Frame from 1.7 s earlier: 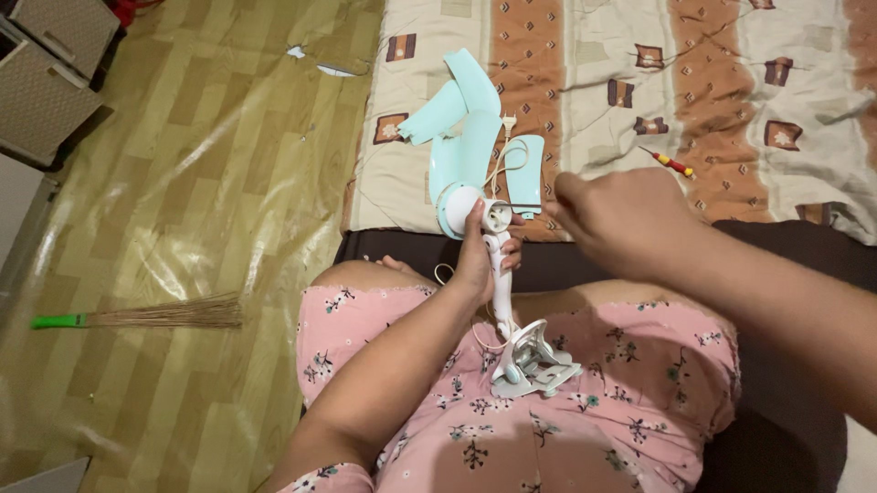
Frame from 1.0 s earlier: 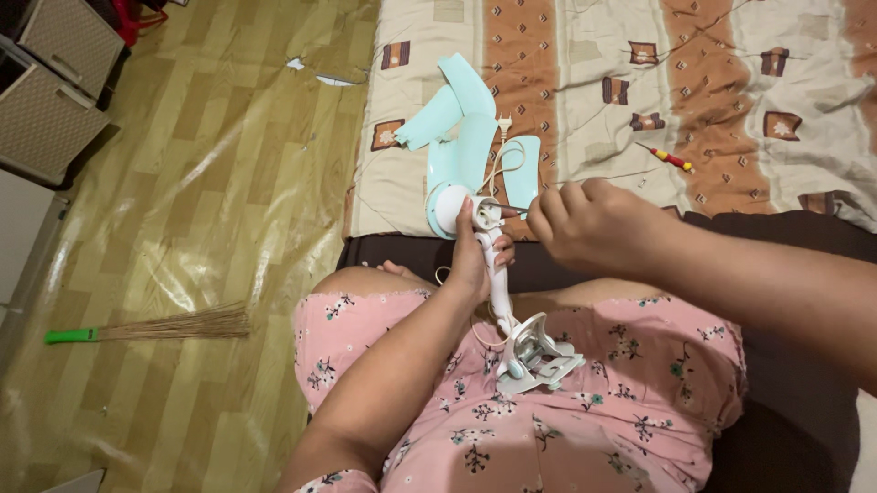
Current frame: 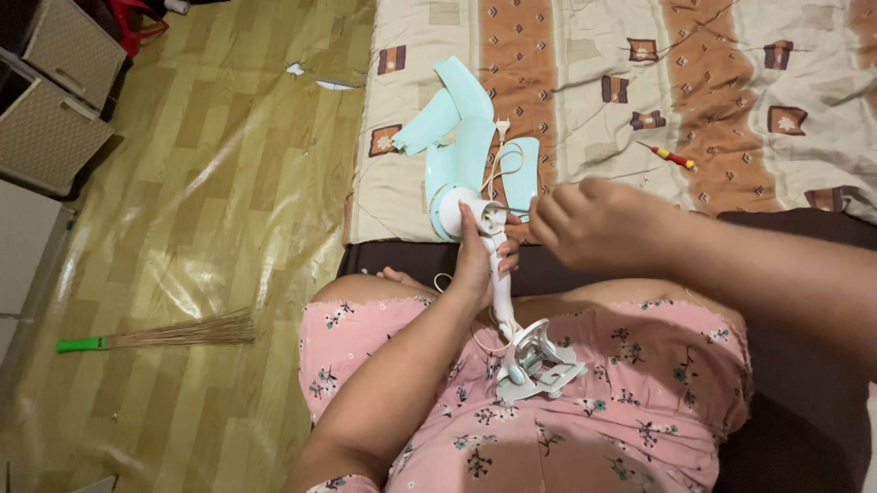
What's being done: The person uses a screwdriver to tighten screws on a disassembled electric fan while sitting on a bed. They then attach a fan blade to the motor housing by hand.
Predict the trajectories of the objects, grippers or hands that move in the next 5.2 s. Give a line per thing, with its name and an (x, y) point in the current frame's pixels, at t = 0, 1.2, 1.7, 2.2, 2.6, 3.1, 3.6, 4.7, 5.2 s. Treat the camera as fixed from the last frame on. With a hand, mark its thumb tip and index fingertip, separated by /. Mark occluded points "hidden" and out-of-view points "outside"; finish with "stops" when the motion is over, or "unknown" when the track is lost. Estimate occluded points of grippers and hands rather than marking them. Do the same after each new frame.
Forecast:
left hand: (459, 206)/(515, 224) (502, 215)/(528, 237) (513, 221)/(532, 250) (507, 222)/(495, 214) (391, 174)/(432, 189) (411, 177)/(449, 187) (403, 173)/(439, 190) (401, 192)/(445, 193) (406, 194)/(450, 185)
right hand: (570, 222)/(571, 210) (599, 225)/(593, 211) (574, 219)/(578, 246) (598, 153)/(607, 155) (550, 170)/(553, 165) (548, 174)/(552, 171) (563, 166)/(567, 165) (538, 165)/(539, 153) (499, 258)/(489, 247)

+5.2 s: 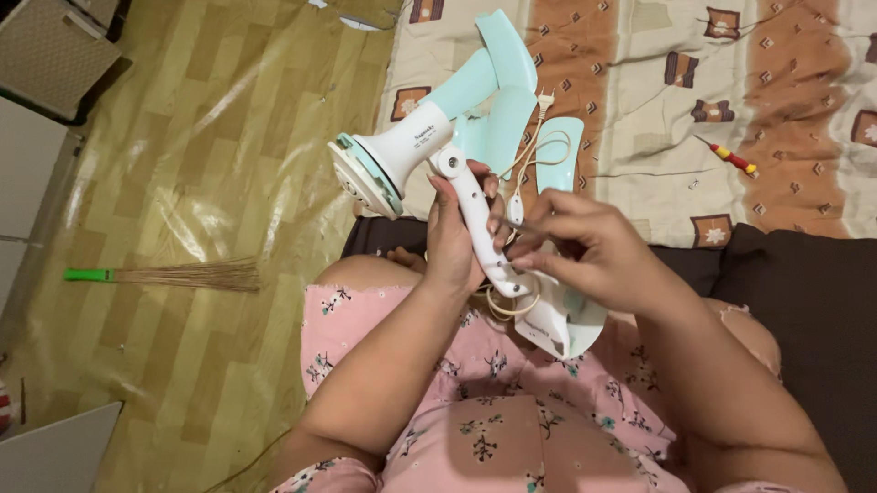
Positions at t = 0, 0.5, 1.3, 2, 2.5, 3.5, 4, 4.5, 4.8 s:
left hand: (429, 177)/(480, 170) (424, 179)/(476, 168) (420, 177)/(469, 169) (411, 178)/(466, 168) (418, 182)/(470, 169) (419, 203)/(459, 174) (432, 200)/(472, 179) (442, 201)/(479, 180) (433, 198)/(470, 180)
right hand: (526, 266)/(516, 252) (511, 276)/(504, 257) (563, 255)/(553, 227) (582, 315)/(595, 301) (587, 317)/(573, 295) (555, 289)/(570, 270) (559, 256)/(567, 266) (546, 273)/(555, 296) (570, 277)/(571, 259)

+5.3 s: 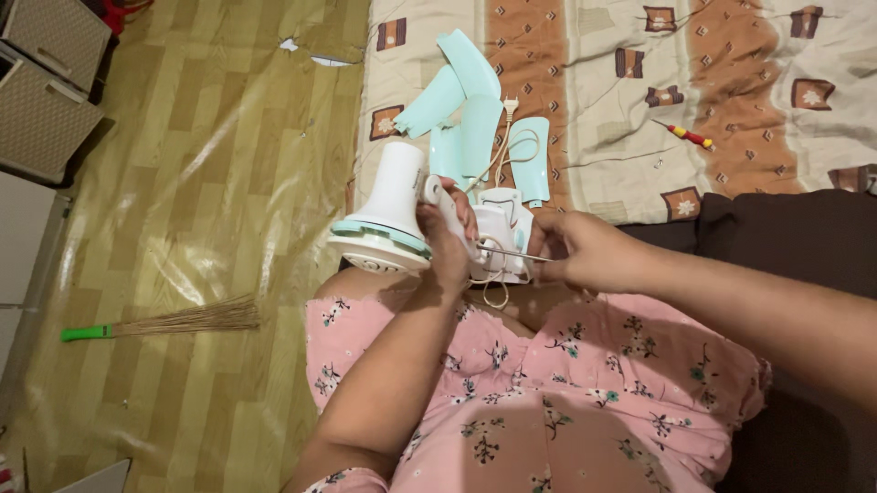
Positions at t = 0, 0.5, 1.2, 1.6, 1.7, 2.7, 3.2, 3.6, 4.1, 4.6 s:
left hand: (419, 206)/(451, 184) (435, 201)/(465, 191) (410, 220)/(473, 189) (410, 193)/(447, 183) (408, 192)/(447, 185) (442, 199)/(463, 192) (408, 195)/(446, 184) (446, 197)/(472, 186) (409, 193)/(450, 184) (431, 197)/(457, 183)
right hand: (543, 275)/(540, 264) (537, 272)/(528, 264) (536, 271)/(530, 278) (562, 264)/(535, 244) (557, 260)/(528, 239) (541, 267)/(541, 262) (560, 266)/(548, 251) (534, 270)/(537, 263) (554, 265)/(541, 249) (552, 273)/(554, 259)

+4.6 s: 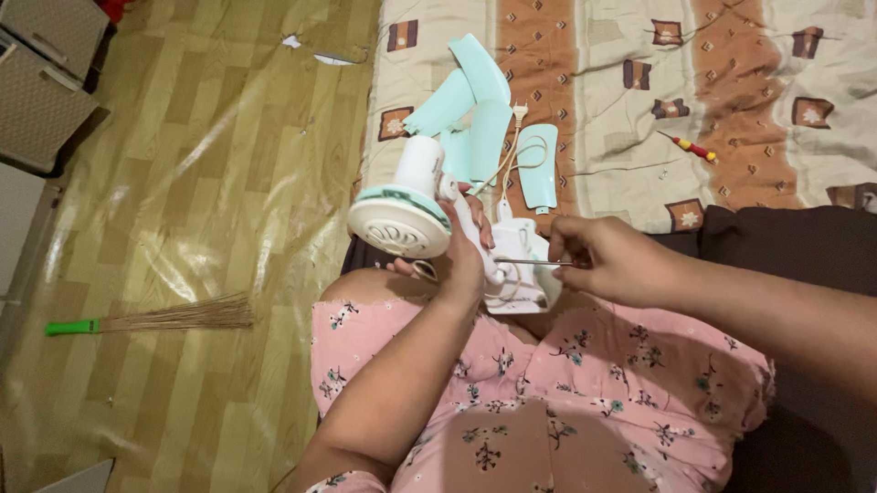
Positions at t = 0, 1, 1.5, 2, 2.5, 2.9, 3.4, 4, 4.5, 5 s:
left hand: (439, 199)/(465, 186) (450, 211)/(475, 202) (439, 209)/(470, 193) (435, 201)/(463, 192) (458, 201)/(491, 196) (408, 180)/(447, 174) (435, 180)/(477, 184) (442, 179)/(487, 185) (449, 184)/(495, 187) (458, 190)/(501, 192)
right hand: (559, 278)/(561, 264) (560, 279)/(565, 271) (572, 276)/(559, 262) (570, 278)/(541, 256) (555, 279)/(554, 270) (634, 165)/(631, 140) (568, 163)/(566, 157) (575, 143)/(577, 144) (555, 164)/(548, 156) (513, 218)/(510, 207)

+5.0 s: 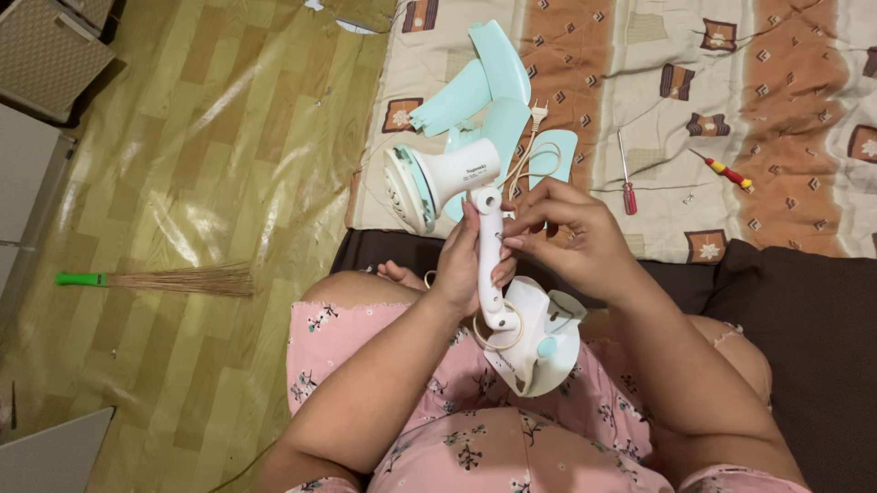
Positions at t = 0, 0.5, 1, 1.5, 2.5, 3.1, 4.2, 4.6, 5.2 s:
left hand: (459, 204)/(508, 208) (465, 205)/(511, 213) (463, 205)/(513, 210) (446, 198)/(498, 207) (434, 221)/(495, 220) (448, 229)/(512, 227) (448, 224)/(510, 225) (447, 226)/(512, 228) (450, 220)/(504, 219)
right hand: (514, 246)/(511, 234) (510, 248)/(509, 236) (563, 172)/(577, 161) (615, 194)/(631, 190) (643, 356)/(668, 333) (580, 328)/(607, 316) (543, 335)/(570, 325) (566, 338)/(594, 326) (549, 323)/(579, 315)

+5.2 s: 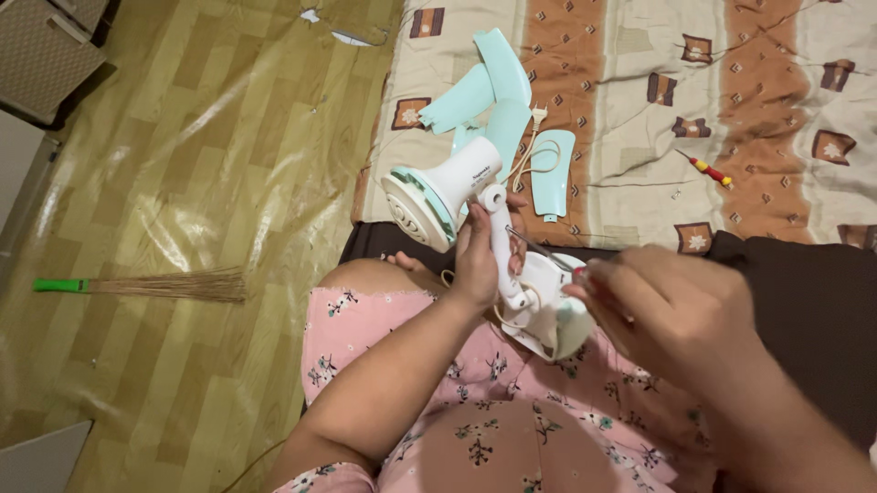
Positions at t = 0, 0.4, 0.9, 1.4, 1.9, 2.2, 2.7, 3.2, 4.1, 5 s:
right hand: (576, 282)/(604, 273) (612, 285)/(620, 265) (590, 283)/(626, 269) (596, 297)/(612, 266) (592, 288)/(618, 263) (599, 263)/(639, 262) (585, 291)/(610, 260) (587, 284)/(615, 258) (585, 281)/(608, 254) (584, 258)/(615, 256)

